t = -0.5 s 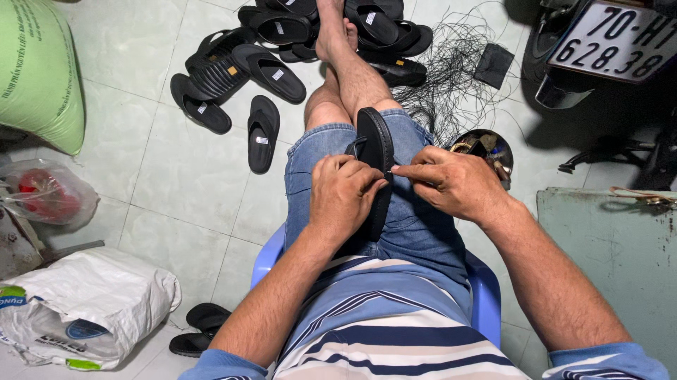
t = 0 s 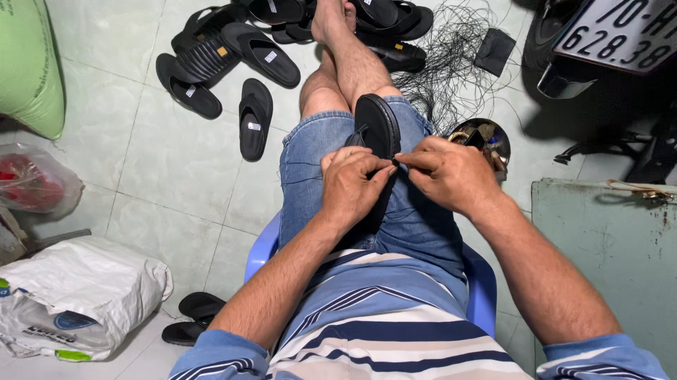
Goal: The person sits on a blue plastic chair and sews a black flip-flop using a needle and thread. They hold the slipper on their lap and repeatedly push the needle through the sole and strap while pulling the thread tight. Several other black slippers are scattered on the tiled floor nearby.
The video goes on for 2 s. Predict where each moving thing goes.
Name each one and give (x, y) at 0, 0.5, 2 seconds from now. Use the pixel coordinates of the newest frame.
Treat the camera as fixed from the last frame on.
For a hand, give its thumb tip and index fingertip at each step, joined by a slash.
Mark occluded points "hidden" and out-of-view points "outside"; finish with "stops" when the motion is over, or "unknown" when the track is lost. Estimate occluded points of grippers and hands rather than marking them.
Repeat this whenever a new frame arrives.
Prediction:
black flip-flop: (378, 154) (378, 164) (374, 175)
sewing awl needle: (401, 161) (402, 167) (423, 179)
left hand: (390, 170)/(389, 164) (360, 187)/(358, 188) (378, 206)/(377, 165)
right hand: (410, 171)/(400, 160) (406, 176)/(396, 165) (406, 179)/(414, 179)

